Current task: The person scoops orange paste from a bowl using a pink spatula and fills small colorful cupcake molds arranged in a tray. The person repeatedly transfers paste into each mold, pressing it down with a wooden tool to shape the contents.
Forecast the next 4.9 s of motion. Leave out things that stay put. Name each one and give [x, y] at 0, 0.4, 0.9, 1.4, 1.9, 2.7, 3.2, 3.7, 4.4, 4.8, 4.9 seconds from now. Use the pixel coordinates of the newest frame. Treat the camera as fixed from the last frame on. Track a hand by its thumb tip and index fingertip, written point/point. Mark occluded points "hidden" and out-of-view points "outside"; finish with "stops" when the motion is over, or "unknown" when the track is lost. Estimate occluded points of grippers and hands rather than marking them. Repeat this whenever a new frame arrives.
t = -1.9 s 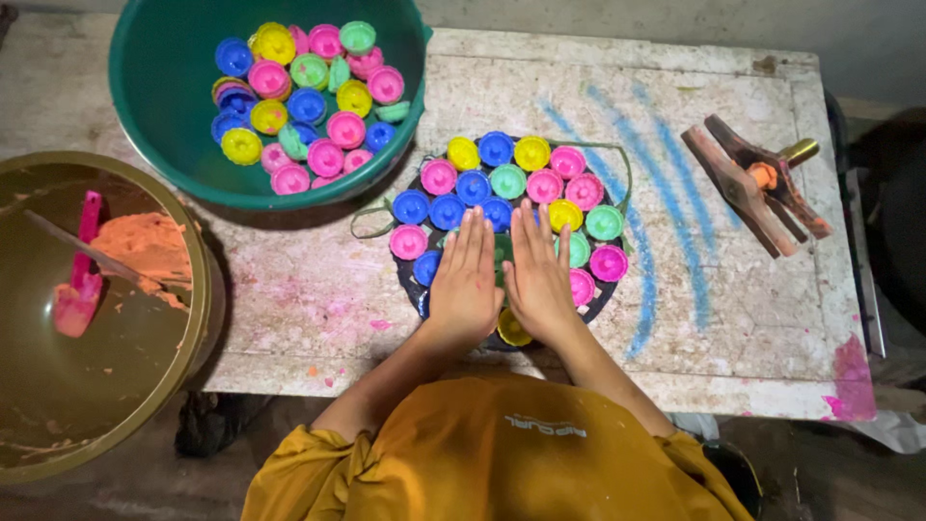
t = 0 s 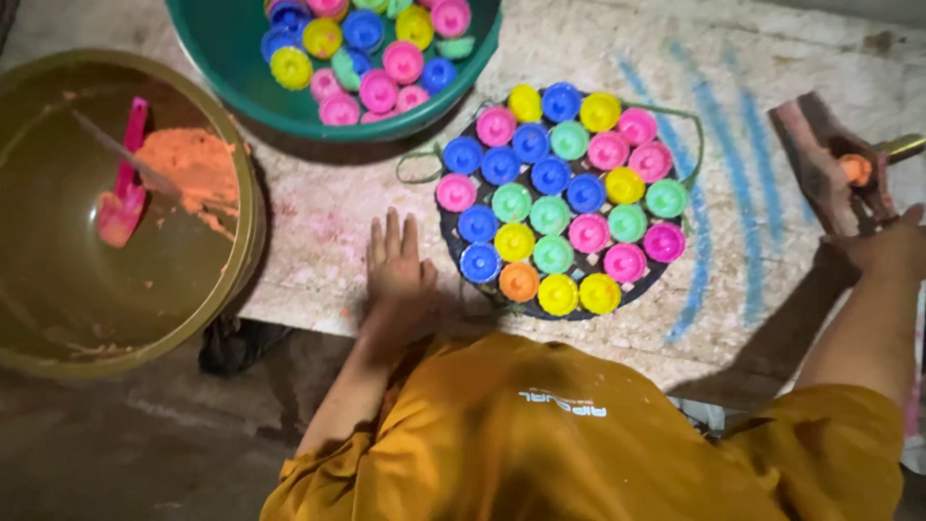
wooden press base with brass tube: [857, 159] [846, 157] [654, 211] [649, 218] [513, 251] [451, 242] [437, 240] [445, 235] [459, 224] [463, 199] [473, 192]
wooden press plunger: [817, 174] [816, 157] [712, 229] [691, 243] [567, 228] [489, 224] [479, 232] [482, 225] [495, 211] [505, 199] [511, 187]
left hand: [427, 265]/[407, 215] [461, 248]/[441, 196] [520, 223]/[493, 167] [554, 139]/[549, 87] [446, 110]/[534, 102] [371, 171]/[385, 172] [363, 164]/[382, 173] [368, 154]/[387, 162] [403, 164]/[429, 157] [432, 233]/[433, 199] [422, 265]/[431, 217]
right hand: [813, 231]/[909, 204] [803, 225]/[850, 217] [605, 309]/[623, 259] [589, 313]/[618, 270] [603, 287]/[556, 299] [522, 244]/[544, 277] [510, 250]/[527, 284] [512, 241]/[529, 271] [522, 235]/[532, 258] [534, 229]/[537, 253] [541, 224]/[541, 248]

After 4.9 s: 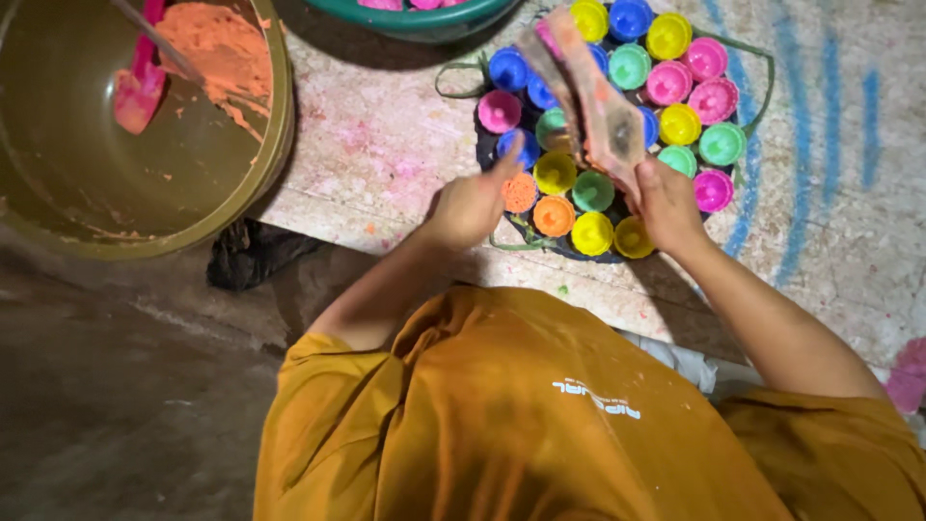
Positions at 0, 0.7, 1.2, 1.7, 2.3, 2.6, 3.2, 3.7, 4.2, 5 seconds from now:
wooden press base with brass tube: [570, 123] [300, 378] outside [108, 256] outside [66, 252] [64, 382] outside outside [49, 302]
wooden press plunger: [611, 123] [351, 425] [184, 268] [25, 165] [43, 125] [19, 17] [57, 284] outside outside [28, 195]
long wooden spreading stick: [171, 55] [171, 55] [171, 55] [171, 55] [171, 55] [171, 55] [171, 55] [171, 55] [171, 55] [403, 129]
large olive plastic bowl: [116, 90] [116, 90] [116, 90] [116, 90] [116, 90] [116, 90] [229, 134] [141, 111] [86, 151] [86, 151]
left hand: [493, 198]/[510, 148] [324, 428]/[349, 389] outside [146, 284]/[150, 238] [140, 275]/[132, 247] [127, 266]/[121, 244] [109, 347]/[104, 328] outside outside [86, 258]/[50, 242]
right hand: [646, 167]/[630, 195] [395, 405]/[375, 307] [198, 250]/[216, 205] [142, 206]/[43, 195] [54, 60]/[23, 43] outside [240, 5]/[213, 26] [276, 86]/[251, 86] [222, 198]/[216, 194] [283, 139]/[270, 120]

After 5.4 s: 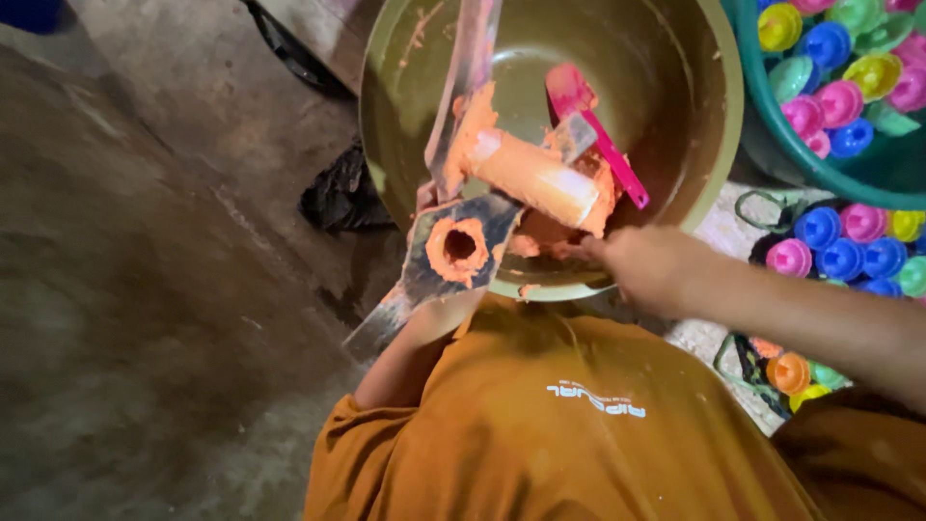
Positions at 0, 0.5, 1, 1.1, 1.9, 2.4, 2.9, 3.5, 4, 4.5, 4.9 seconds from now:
wooden press base with brass tube: [457, 249] [446, 244] [439, 221] [485, 243] [449, 145] [494, 187] [462, 194] [491, 199] [429, 139] [481, 121] [377, 47]
wooden press plunger: [499, 162] [494, 153] [505, 112] [582, 148] [494, 19] [567, 89] [550, 120] [590, 121] [488, 48] outside outside
long wooden spreading stick: [576, 252] [586, 239] [691, 242] [663, 227] [581, 231] [633, 208] [642, 211] [630, 181] [614, 160] [564, 145] [553, 180]
left hand: [506, 243]/[492, 219] [509, 231]/[495, 210] [482, 214]/[459, 183] [514, 244]/[497, 193] [487, 145]/[460, 88] [502, 154]/[486, 96] [511, 205]/[513, 155] [502, 198]/[508, 151] [468, 167]/[467, 132] [483, 140]/[471, 82] [447, 104]/[445, 74]
right hand: [622, 279]/[582, 250] [614, 252]/[603, 251] [717, 244]/[683, 218] [676, 240]/[662, 214] [601, 260]/[591, 214] [644, 231]/[632, 208] [700, 269]/[695, 254] [726, 261]/[699, 230] [688, 251]/[651, 185] [602, 210]/[593, 167] [601, 228]/[597, 172]

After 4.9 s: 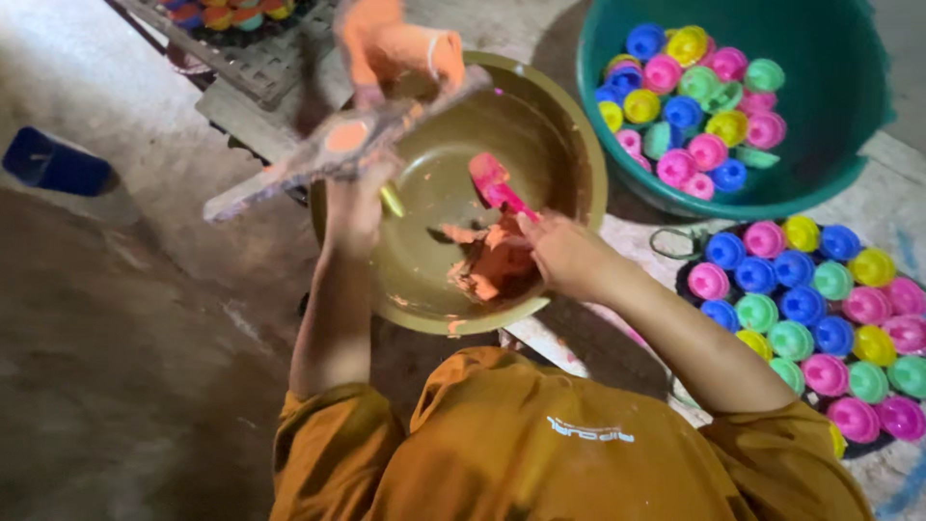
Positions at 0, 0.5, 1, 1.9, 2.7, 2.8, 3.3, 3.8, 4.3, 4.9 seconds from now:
wooden press base with brass tube: [347, 142] [640, 334] [866, 393] [806, 388] [809, 369] [804, 371] [811, 374] [822, 357] [858, 395] [867, 364]
wooden press plunger: [394, 46] [873, 367] outside [871, 392] [872, 386] [864, 387] [873, 388] [889, 391] [920, 399] [913, 372]
long wooden spreading stick: [521, 236] [493, 193] stops
left hand: [404, 175]/[401, 154] [674, 384]/[684, 346] [912, 446]/[923, 419] [776, 280]/[795, 281] [787, 271]/[811, 276] [785, 266]/[808, 273] [793, 265]/[816, 271] [764, 353]/[781, 336] [840, 263]/[902, 292] [844, 251]/[850, 280]
right hand: [538, 250]/[524, 206] outside outside [909, 441]/[862, 485] [896, 433]/[862, 467] [888, 429]/[852, 464] [898, 425]/[866, 465] outside/[867, 450] outside/[882, 467] outside/[911, 439]

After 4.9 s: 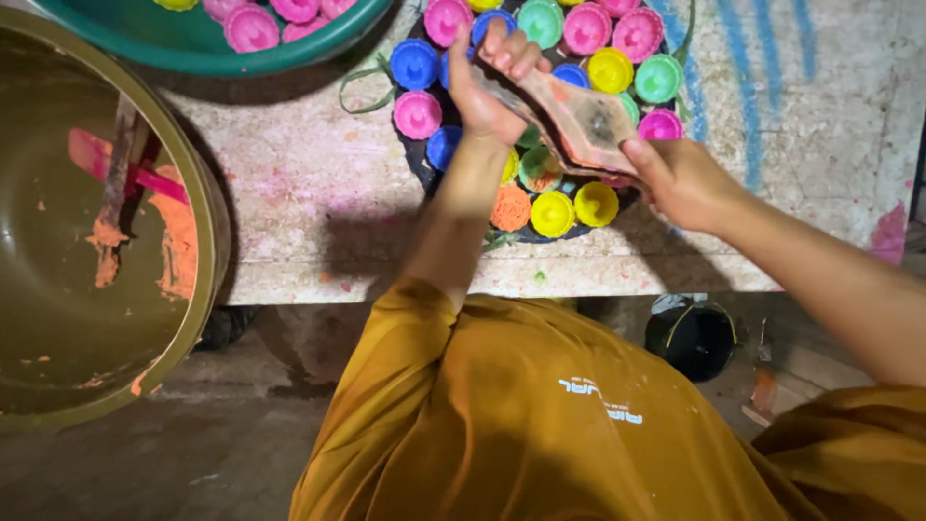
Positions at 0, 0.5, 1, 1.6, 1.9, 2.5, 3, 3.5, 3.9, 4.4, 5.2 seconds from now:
wooden press base with brass tube: [553, 142] [555, 136] [544, 128] [555, 118] [588, 98] outside outside outside [64, 460] [120, 430] [78, 419]
wooden press plunger: [590, 123] [590, 119] [580, 113] [597, 111] [629, 90] outside outside outside outside [64, 350] outside
long wooden spreading stick: [116, 185] [116, 185] [116, 185] [116, 185] [116, 185] [116, 185] [116, 185] [116, 185] [145, 202] [229, 261] [204, 309]
left hand: [460, 24]/[487, 55] [461, 16]/[485, 50] [460, 9]/[484, 42] [507, 86]/[529, 106] [510, 170]/[531, 121] outside/[402, 493] outside outside [95, 404]/[70, 393] [166, 411]/[134, 398] [134, 388]/[76, 381]
right hand: [630, 143]/[630, 182] [625, 136]/[633, 168] [628, 130]/[633, 163] [644, 133]/[642, 177] [666, 129]/[649, 167] outside/[439, 457] outside outside [121, 230]/[131, 216] [212, 292]/[206, 267] [177, 345]/[172, 326]

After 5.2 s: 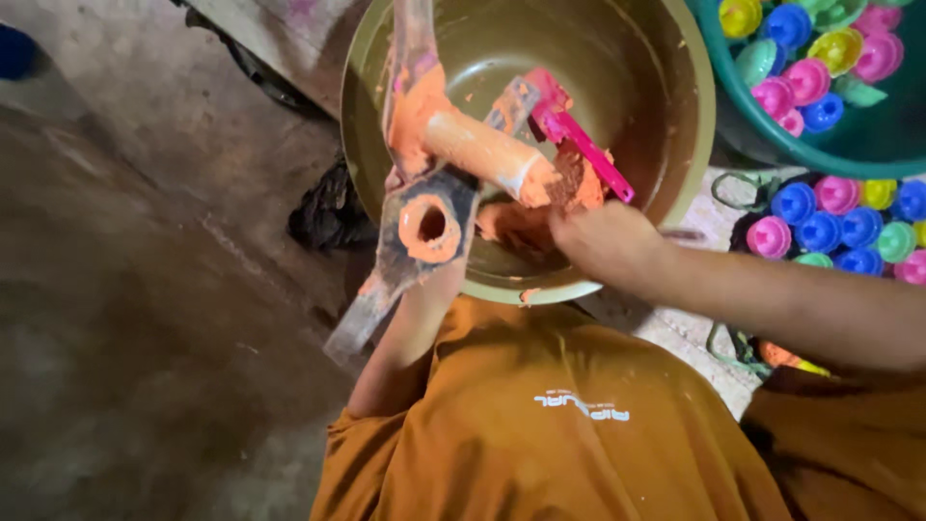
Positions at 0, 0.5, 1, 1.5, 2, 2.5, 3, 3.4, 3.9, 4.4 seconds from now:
wooden press base with brass tube: [428, 229] [527, 194] [531, 191] [514, 138] [554, 101] [547, 108] [558, 162] [526, 174] [541, 165] [541, 176]
wooden press plunger: [456, 139] [617, 98] [611, 105] [579, 10] outside outside [652, 93] [623, 114] [643, 90] [642, 102]
long wooden spreading stick: [572, 226] [703, 156] [746, 198] [732, 122] [640, 162] [623, 169] [672, 167] [749, 181] [669, 179] [663, 206]
left hand: [472, 238]/[460, 206] [538, 186]/[529, 102] [583, 177]/[579, 124] [571, 142]/[525, 55] [548, 79]/outside [554, 88]/outside [588, 162]/[589, 95] [559, 186]/[567, 144] [568, 181]/[582, 122] [568, 191]/[568, 120]
right hand: [583, 237]/[578, 223] [761, 183]/[726, 159] [783, 242]/[744, 195] [750, 175]/[748, 109] [658, 207]/[652, 157] [649, 199]/[645, 153] [661, 197]/[645, 171] [757, 201]/[747, 179] [646, 209]/[640, 192] [629, 217]/[628, 205]

